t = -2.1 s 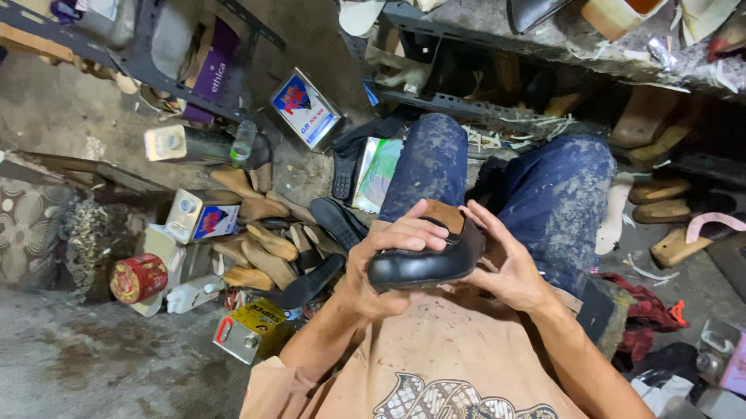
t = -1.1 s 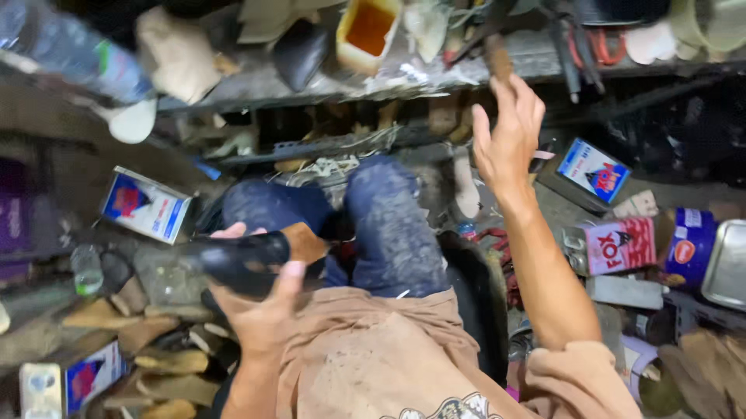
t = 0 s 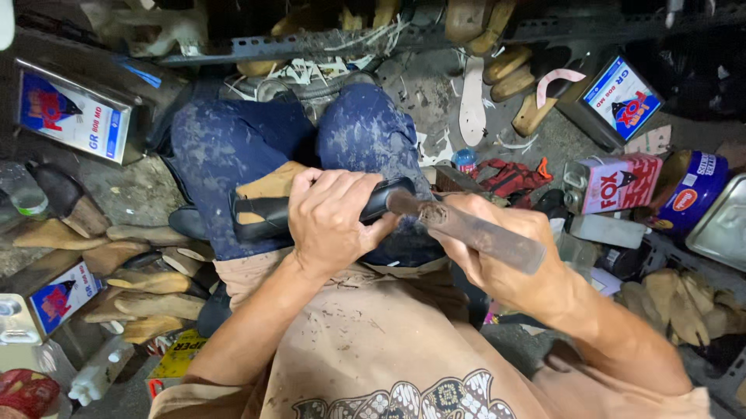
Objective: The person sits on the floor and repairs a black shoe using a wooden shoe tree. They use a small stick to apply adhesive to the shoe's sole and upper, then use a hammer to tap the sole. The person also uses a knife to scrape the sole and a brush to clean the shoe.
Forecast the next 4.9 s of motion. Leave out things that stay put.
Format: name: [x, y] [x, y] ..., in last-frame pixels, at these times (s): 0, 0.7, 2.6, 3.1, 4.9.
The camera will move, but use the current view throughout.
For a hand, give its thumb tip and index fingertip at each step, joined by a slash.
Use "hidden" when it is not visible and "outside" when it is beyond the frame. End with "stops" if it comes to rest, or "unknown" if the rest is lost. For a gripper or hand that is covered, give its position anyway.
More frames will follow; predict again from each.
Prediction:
black leather shoe on wooden last: [315, 206] [317, 204] [270, 293] [230, 324] hidden
wooden-handled hammer: [466, 227] [511, 190] [431, 224] outside hidden
left hand: [404, 215]/[383, 185] [404, 216]/[380, 189] [264, 354]/[252, 284] [113, 401]/[151, 329] [172, 266]/[185, 235]
right hand: [456, 230]/[452, 224] [466, 201]/[476, 235] [414, 242]/[408, 238] outside unknown

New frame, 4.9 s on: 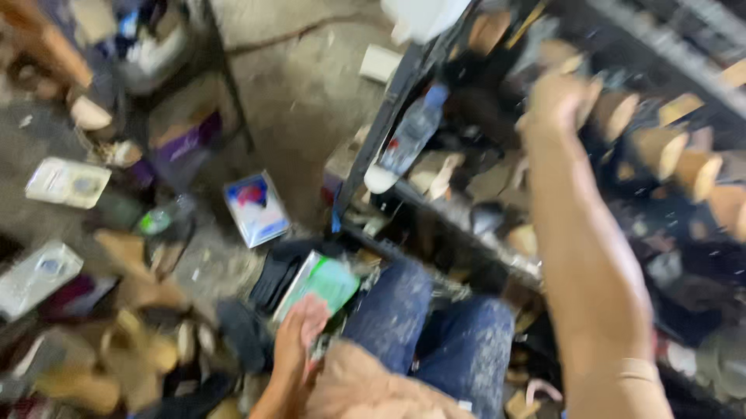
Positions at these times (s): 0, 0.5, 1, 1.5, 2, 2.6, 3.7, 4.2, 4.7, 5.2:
black woven shoe on wooden last: [562, 76] [457, 318] [460, 342] [436, 341] [461, 330] stops
black rubber sole: [242, 334] [242, 334] [244, 318] [244, 295] [369, 308] [437, 373] [462, 344] [451, 336] [474, 349] [458, 351]
left hand: [302, 312]/[314, 301] [224, 380]/[231, 375] [256, 327]/[226, 333] [252, 309]/[244, 315] [340, 316]/[351, 281] [414, 327]/[443, 305] [444, 292]/[454, 282] [433, 287]/[442, 277] [447, 292]/[461, 278] [430, 290]/[456, 278]
right hand: [542, 76]/[552, 68] [482, 359]/[486, 326] [482, 382]/[485, 339] [478, 368]/[468, 343] [403, 356]/[394, 330] outside/[430, 399] [592, 285]/[593, 282] [615, 264]/[619, 278] [581, 261]/[615, 262] [612, 279]/[626, 286]

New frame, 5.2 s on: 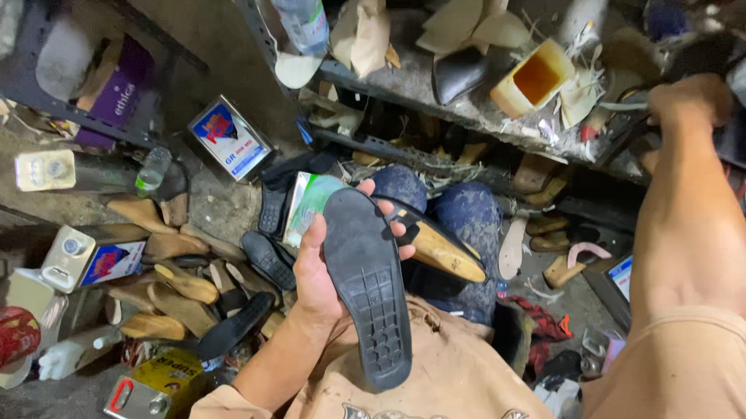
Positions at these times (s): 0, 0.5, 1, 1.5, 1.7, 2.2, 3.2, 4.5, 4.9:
black rubber sole: [367, 285] [392, 313] [414, 348] [421, 350] [420, 350] [400, 311] [384, 310] [338, 276] [358, 294]
flat steel knife: hidden [613, 234] [445, 288] [448, 290] [445, 290] [425, 279] [380, 286] [484, 242] [469, 248]
left hand: [319, 223]/[371, 192] [355, 244]/[408, 214] [378, 284]/[435, 247] [391, 285]/[449, 259] [390, 287]/[449, 259] [346, 282]/[382, 213] [338, 317]/[370, 235] [292, 253]/[342, 187] [318, 277]/[374, 219]
right hand: [661, 115]/[683, 118] [602, 234]/[591, 243] [457, 314]/[470, 309] [458, 314]/[473, 306] [456, 317]/[470, 306] [445, 333]/[450, 286] [403, 332]/[403, 293] [481, 283]/[492, 241] [475, 289]/[487, 248]

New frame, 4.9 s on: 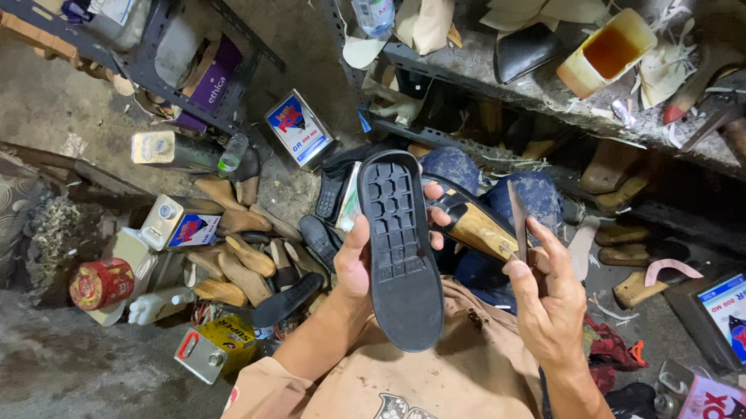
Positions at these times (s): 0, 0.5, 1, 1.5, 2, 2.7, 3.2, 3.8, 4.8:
black woven shoe on wooden last: [469, 221] [469, 221] [469, 221] [504, 215] [414, 219] [432, 244] [433, 247] [436, 259] [473, 234]
black rubber sole: [400, 248] [366, 240] [376, 228] [392, 217] [391, 232] [410, 259] [411, 262] [423, 298] [479, 221]
flat steel knife: [519, 227] outside hidden hidden hidden hidden hidden hidden hidden
left hand: [364, 224]/[421, 183] [370, 238]/[397, 203] [341, 215]/[374, 176] [349, 193]/[387, 156] [410, 234]/[394, 158] [428, 276]/[412, 172] [433, 276]/[414, 181] [421, 257]/[428, 174] [470, 264]/[523, 211]
right hand: [522, 268]/[539, 228] outside outside [504, 260]/[519, 232] [427, 285]/[458, 235] [451, 312]/[487, 261] [451, 321]/[488, 270] [458, 364]/[496, 283] [585, 278]/[596, 234]

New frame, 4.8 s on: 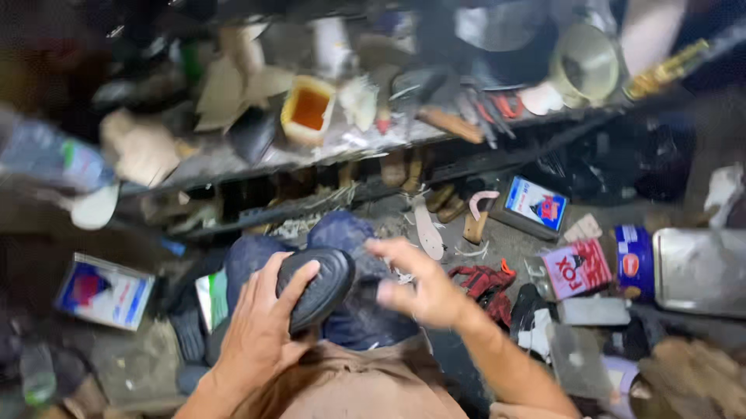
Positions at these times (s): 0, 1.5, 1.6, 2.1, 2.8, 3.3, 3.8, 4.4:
black woven shoe on wooden last: [286, 317] [316, 260] [318, 259] [315, 257] [314, 252] [314, 255] [312, 249] [310, 250]
wooden-handled hammer: [441, 120] [468, 105] [467, 105] [484, 97] [475, 96] stops
black rubber sole: [286, 300] [312, 262] [313, 261] [312, 261] stops
left hand: [308, 337]/[310, 270] [331, 260]/[368, 239] stops
right hand: [381, 292]/[370, 251] [472, 120]/[477, 96] [472, 119]/[477, 95] [442, 107]/[444, 104] [417, 127]/[411, 116] [393, 143]/[390, 132] [405, 162]/[403, 147] [454, 115]/[462, 97]

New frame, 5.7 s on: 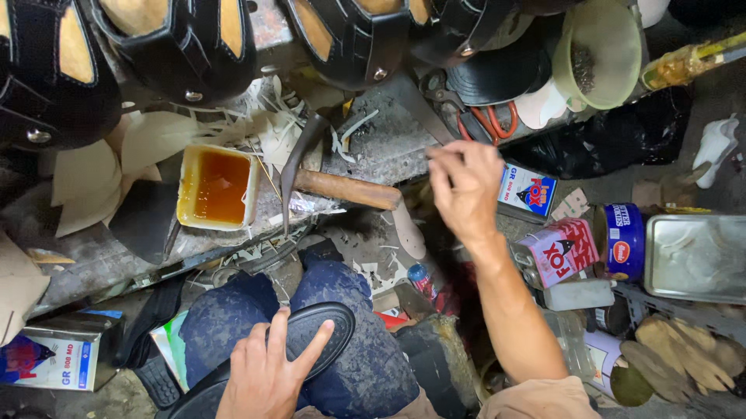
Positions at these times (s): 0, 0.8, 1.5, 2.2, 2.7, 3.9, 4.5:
black woven shoe on wooden last: [268, 375] [267, 369] [264, 370] [262, 383] [249, 392] [238, 395] [252, 400]
black rubber sole: [268, 363] [266, 357] [263, 358] [260, 371] [247, 381] [239, 382] [249, 387]
left hand: [290, 357]/[329, 327] [289, 354]/[327, 324] [285, 353]/[327, 323] [282, 352]/[326, 326] [277, 363]/[297, 326] [279, 365]/[300, 331] [264, 365]/[301, 332]
right hand: [440, 162]/[437, 152] [577, 81]/[586, 79] [593, 51]/[596, 47] [385, 304]/[383, 301] [329, 339]/[327, 335] [314, 345]/[315, 343] [346, 227]/[330, 192]

